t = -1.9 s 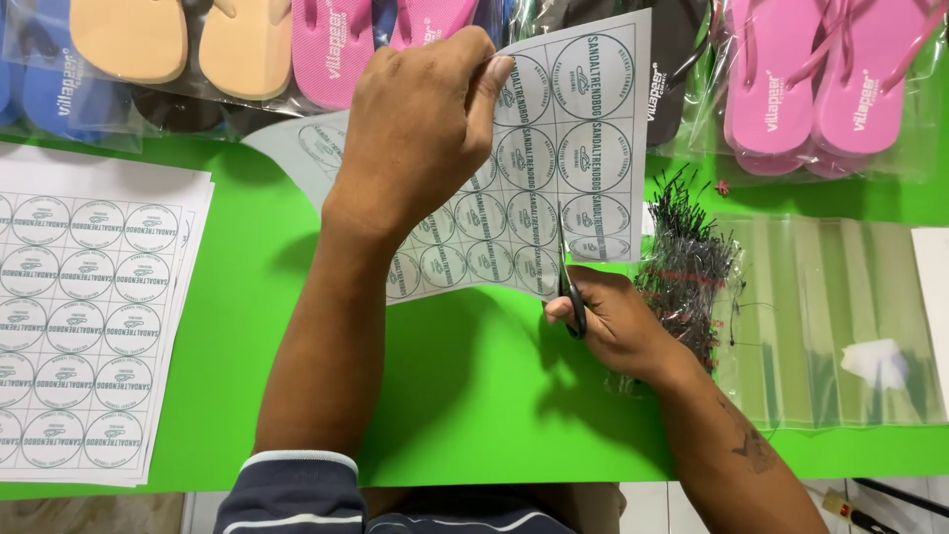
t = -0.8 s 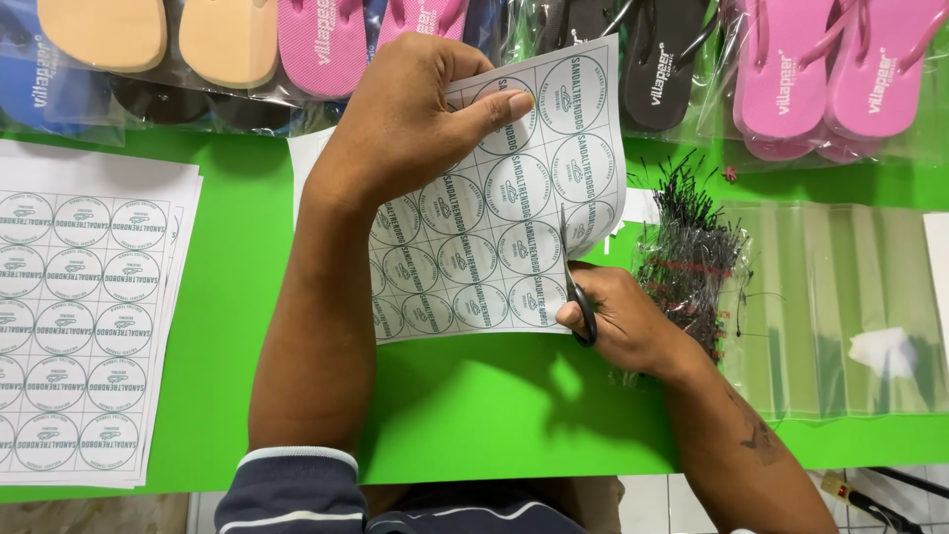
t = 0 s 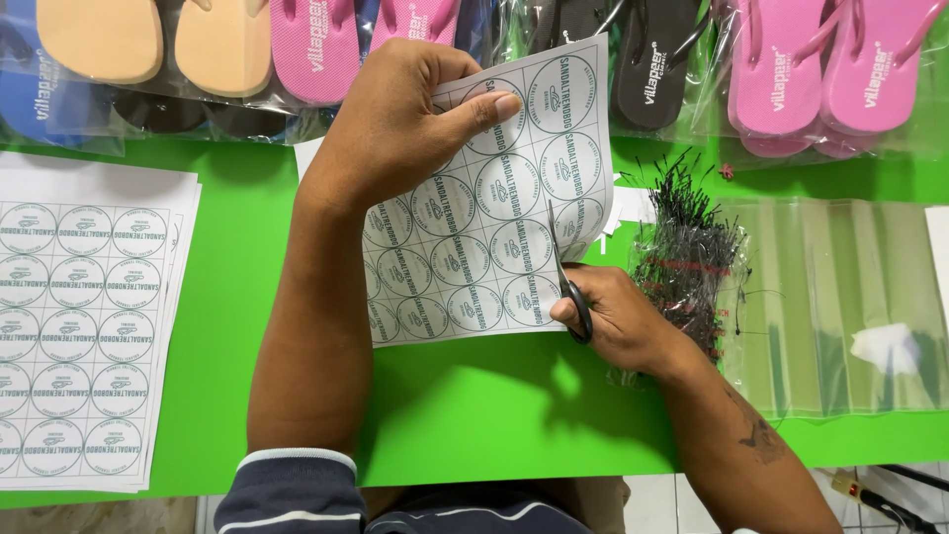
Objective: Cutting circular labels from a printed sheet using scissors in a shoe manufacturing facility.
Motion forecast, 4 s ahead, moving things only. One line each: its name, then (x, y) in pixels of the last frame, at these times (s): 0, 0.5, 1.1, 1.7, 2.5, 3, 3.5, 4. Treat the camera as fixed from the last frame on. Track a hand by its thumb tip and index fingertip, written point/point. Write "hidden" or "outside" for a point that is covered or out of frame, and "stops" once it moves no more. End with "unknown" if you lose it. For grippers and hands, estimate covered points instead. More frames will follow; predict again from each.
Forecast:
left hand: (521, 102)/(475, 131) (521, 100)/(491, 127) (516, 97)/(479, 127) (504, 110)/(467, 141) (525, 125)/(458, 145) (517, 122)/(441, 136) stops

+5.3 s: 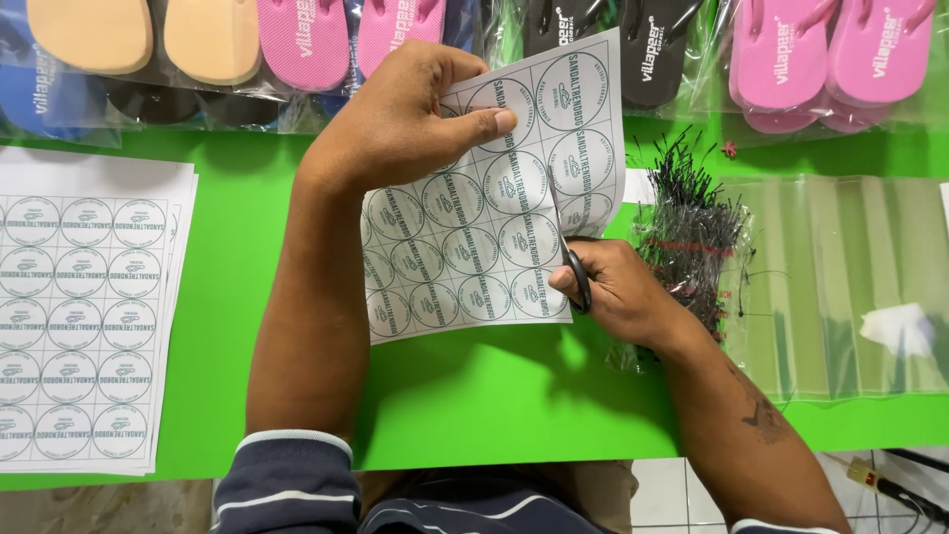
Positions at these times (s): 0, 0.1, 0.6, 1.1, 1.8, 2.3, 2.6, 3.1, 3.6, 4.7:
left hand: (516, 116)/(464, 135) (518, 117)/(445, 122) (515, 115)/(451, 129) (516, 115)/(450, 128) (516, 116)/(456, 132) (531, 124)/(449, 129) (530, 123)/(454, 131) (527, 121)/(451, 130) (526, 120)/(441, 122) (534, 145)/(446, 137)

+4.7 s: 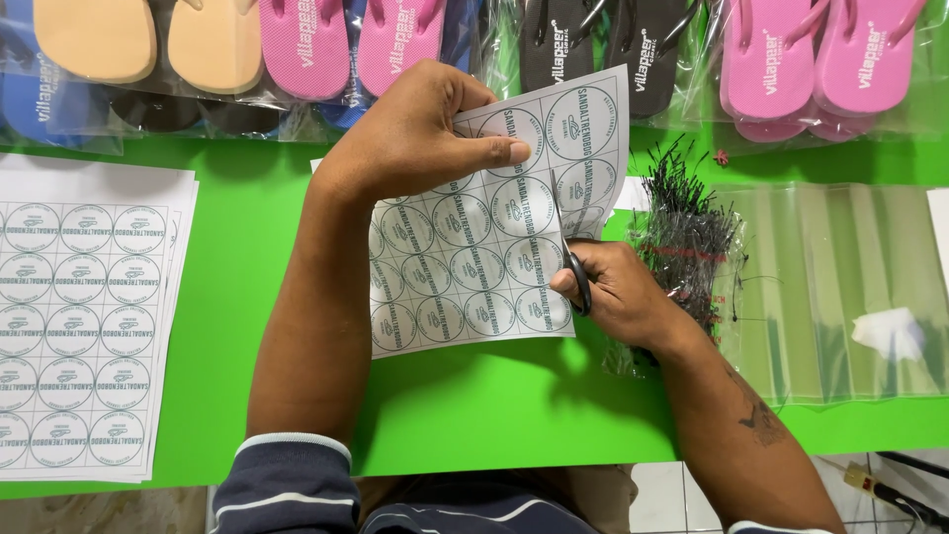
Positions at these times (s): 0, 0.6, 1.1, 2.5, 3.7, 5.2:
printed sheet of round labels: (466, 223) (464, 221) (464, 221) (466, 233) (465, 249) (461, 250)
left hand: (529, 155)/(443, 147) (528, 152)/(445, 146) (530, 148)/(455, 155) (540, 167)/(464, 164) (548, 179)/(473, 165) (550, 174)/(474, 165)

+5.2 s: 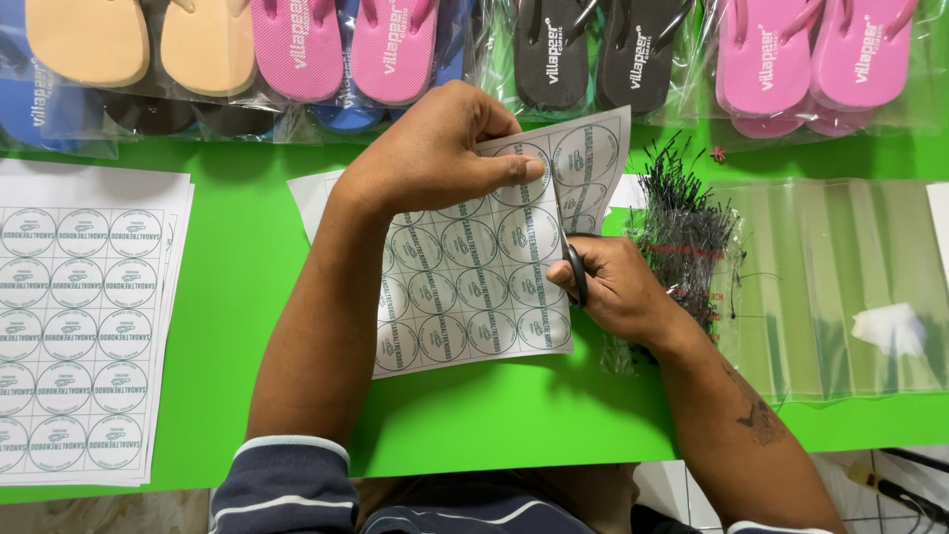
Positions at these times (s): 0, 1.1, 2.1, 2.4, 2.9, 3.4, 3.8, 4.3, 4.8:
printed sheet of round labels: (457, 249) (464, 255) (457, 267) (458, 267) (454, 266) (454, 268) (458, 273) (396, 285) (293, 295)
left hand: (545, 172)/(468, 164) (549, 182)/(476, 167) (538, 187)/(540, 191) (538, 186)/(540, 190) (537, 182)/(537, 186) (530, 183)/(530, 183) (511, 194)/(511, 187) (443, 180)/(446, 188) (313, 191)/(337, 200)
right hand: (550, 268)/(570, 292) (558, 264)/(587, 288) (555, 259)/(584, 290) (555, 258)/(584, 291) (551, 255)/(584, 287) (548, 247)/(578, 283) (546, 241)/(576, 283) (556, 243)/(552, 276) (554, 246)/(550, 279)

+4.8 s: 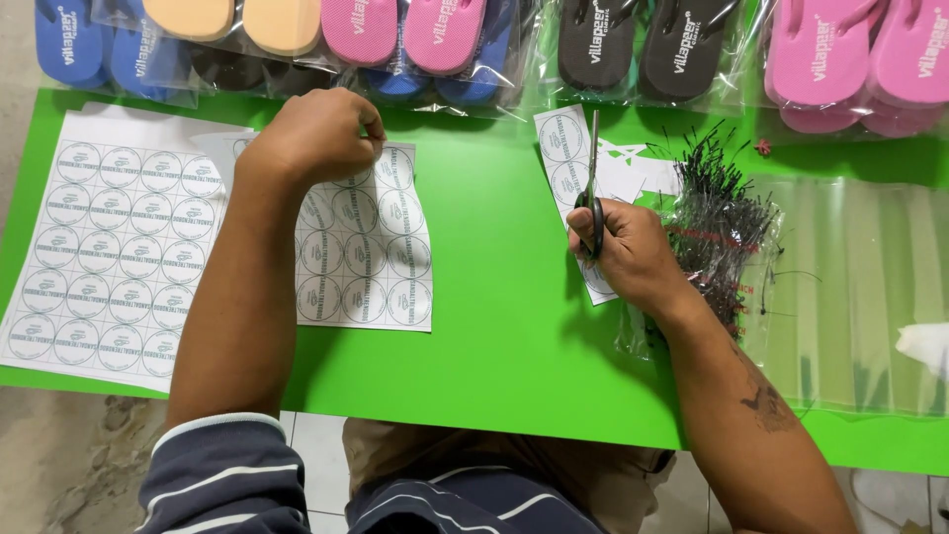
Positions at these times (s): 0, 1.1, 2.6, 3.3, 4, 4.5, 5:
black-handled scissors: (590, 193) (593, 189) (674, 159) (710, 161) (578, 230) (571, 229) (570, 225)
strip of four round labels: (574, 200) (574, 200) (544, 168) (532, 160) (481, 122) (498, 144) (506, 151)
left hand: (358, 143)/(379, 157) (401, 127)/(395, 138) (484, 136)/(504, 149) (559, 183)/(554, 187) (519, 142)/(516, 144) (541, 164)/(541, 163) (546, 174)/(543, 175)
right hand: (576, 210)/(571, 248) (580, 210)/(571, 245) (593, 191)/(642, 169) (636, 164)/(684, 154) (565, 228)/(570, 307) (551, 241)/(558, 286) (550, 236)/(558, 285)

